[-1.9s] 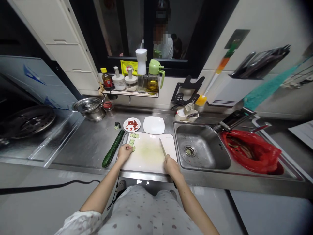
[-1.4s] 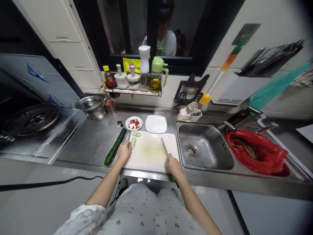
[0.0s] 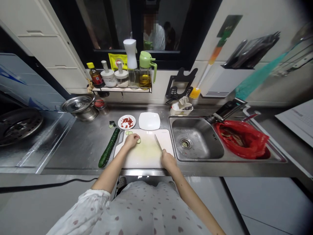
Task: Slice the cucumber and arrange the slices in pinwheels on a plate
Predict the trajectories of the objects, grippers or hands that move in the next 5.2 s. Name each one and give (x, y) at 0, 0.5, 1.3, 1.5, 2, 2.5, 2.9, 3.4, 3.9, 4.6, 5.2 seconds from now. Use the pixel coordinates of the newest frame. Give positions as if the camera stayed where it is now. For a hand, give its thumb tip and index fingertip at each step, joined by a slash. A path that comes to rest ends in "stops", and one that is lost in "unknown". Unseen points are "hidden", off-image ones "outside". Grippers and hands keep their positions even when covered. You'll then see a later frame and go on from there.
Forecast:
kitchen knife with black handle: (159, 144) (159, 145) (159, 145) (158, 146) (152, 155) (152, 155) (151, 154) (151, 154) (150, 151) (151, 150) (152, 150)
cucumber slice: (138, 140) (144, 145) (141, 145) stops
left hand: (137, 138)/(139, 138) (142, 145)/(144, 147) (139, 147)/(143, 141) (141, 147)/(141, 143) stops
right hand: (165, 156)/(163, 154) (165, 156)/(163, 154) (165, 156)/(163, 154) (163, 156)/(162, 155) (160, 162)/(159, 162) (160, 163)/(158, 162) (160, 162)/(158, 161) (159, 161)/(157, 160) (159, 159)/(156, 159) (160, 155)/(156, 154) (161, 153)/(159, 153)

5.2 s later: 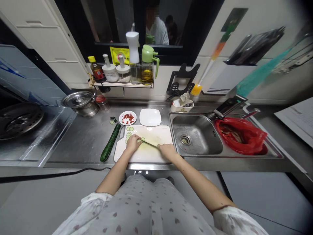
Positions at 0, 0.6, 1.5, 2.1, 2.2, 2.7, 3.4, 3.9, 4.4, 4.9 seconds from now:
kitchen knife with black handle: (153, 145) (161, 143) (161, 141) (161, 141) (161, 140) (160, 140) (160, 141) (160, 141) (159, 142) (152, 149)
cucumber slice: (143, 140) (143, 140) (135, 145) (128, 143) (128, 143) hidden hidden hidden hidden hidden
cucumber slice: (131, 129) (131, 129) (131, 129) (131, 129) (131, 129) (131, 129) (136, 131) (144, 139) stops
left hand: (141, 141)/(141, 138) (142, 141)/(142, 137) (134, 144)/(133, 144) (125, 143)/(126, 142) (125, 143)/(126, 143) (130, 132)/(128, 129) (135, 131)/(135, 129) (142, 140)/(145, 140) (138, 139)/(140, 139) (139, 137)/(139, 138)
right hand: (162, 148)/(160, 148) (165, 151)/(165, 151) (164, 150)/(164, 149) (164, 150)/(164, 149) (164, 150)/(164, 149) (165, 150)/(164, 149) (164, 151)/(163, 149) (165, 152)/(163, 149) (165, 151)/(163, 149) (158, 158)/(157, 157)

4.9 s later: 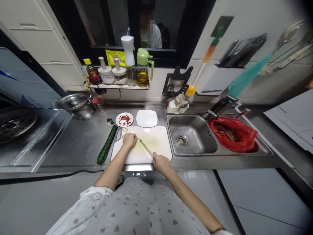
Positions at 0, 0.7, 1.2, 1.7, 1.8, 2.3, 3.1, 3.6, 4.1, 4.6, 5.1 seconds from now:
kitchen knife with black handle: (149, 150) (148, 150) (148, 149) (147, 148) (147, 148) (147, 147) (147, 146) (154, 144) (160, 141) stops
cucumber slice: (139, 140) (139, 140) (139, 140) (139, 140) (139, 140) (139, 140) (139, 140) (139, 140) (139, 140) (139, 141) (126, 147)
left hand: (135, 138)/(136, 140) (136, 138)/(136, 139) (135, 138)/(136, 139) (135, 138)/(136, 139) (136, 138)/(136, 139) (135, 138)/(136, 139) (135, 138)/(136, 139) (135, 138)/(136, 139) (138, 139)/(138, 139) (139, 141)/(139, 141) (125, 147)/(124, 146)
right hand: (155, 159)/(154, 158) (156, 159)/(154, 157) (156, 158)/(153, 156) (155, 157)/(152, 154) (155, 156)/(151, 154) (155, 155)/(151, 153) (156, 148)/(153, 148) (161, 151)/(161, 151) (162, 149)/(163, 149) stops

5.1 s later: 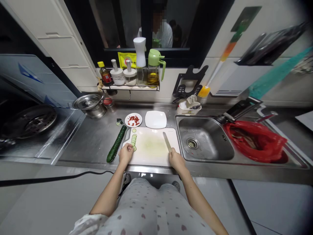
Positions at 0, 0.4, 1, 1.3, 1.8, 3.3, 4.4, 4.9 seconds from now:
kitchen knife with black handle: (168, 143) (167, 143) (167, 143) (167, 144) (167, 143) (156, 155) (155, 153) (154, 152)
cucumber slice: (134, 130) (134, 130) (134, 130) (134, 130) (142, 134) (147, 144) stops
left hand: (133, 148)/(132, 147) (131, 147)/(131, 145) (133, 131)/(132, 129) (134, 132)/(133, 130) (140, 134)/(140, 132) (144, 141)/(145, 140) stops
right hand: (170, 152)/(171, 152) (171, 154)/(170, 152) (171, 153)/(170, 152) (171, 153)/(170, 152) (171, 153)/(170, 152) (164, 164)/(162, 163) (163, 163)/(160, 162) (162, 162)/(159, 159)

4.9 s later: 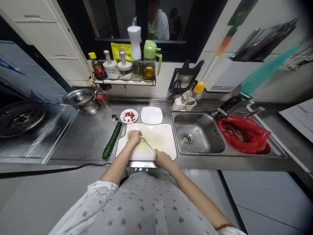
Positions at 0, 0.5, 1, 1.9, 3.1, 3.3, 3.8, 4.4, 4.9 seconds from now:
kitchen knife with black handle: (151, 147) (151, 147) (152, 146) (155, 147) (167, 143) (168, 142) (168, 141) (170, 137) (170, 137)
cucumber slice: (143, 140) (143, 140) (143, 140) (143, 140) (134, 145) (129, 146) stops
left hand: (141, 137)/(142, 136) (141, 137)/(142, 136) (141, 137)/(142, 136) (141, 137)/(142, 136) (133, 145)/(132, 144) (128, 146)/(127, 145) (126, 146)/(127, 144) (138, 138)/(138, 136) (148, 128)/(147, 123)
right hand: (159, 157)/(156, 154) (160, 155)/(156, 153) (162, 150)/(158, 148) (162, 153)/(161, 151) (168, 147)/(168, 144) (170, 146)/(170, 143) (170, 147)/(172, 144) (168, 142)/(170, 139) (159, 124)/(164, 119)

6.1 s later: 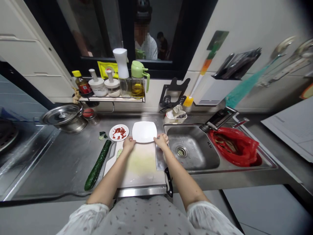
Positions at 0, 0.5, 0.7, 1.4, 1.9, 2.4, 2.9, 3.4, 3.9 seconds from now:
square white plate: (144, 132) (141, 153) (140, 160) (138, 162) stops
cucumber slice: (117, 169) (117, 169) (117, 169) (117, 169) (117, 169) (117, 169) (117, 169) (135, 171) (138, 168)
left hand: (135, 141)/(134, 139) (129, 164)/(127, 160) (128, 171)/(126, 167) (127, 173)/(125, 169) (121, 173)/(120, 171) (116, 172)/(113, 171) (116, 171)/(115, 171) (133, 171)/(131, 170) (138, 168)/(134, 168)
right hand: (155, 138)/(156, 138) (153, 161)/(155, 160) (153, 167)/(154, 166) (152, 169)/(152, 167) (153, 168)/(154, 164) (154, 170)/(153, 166) (155, 172)/(153, 169) (142, 171)/(139, 167) (141, 165)/(140, 167)

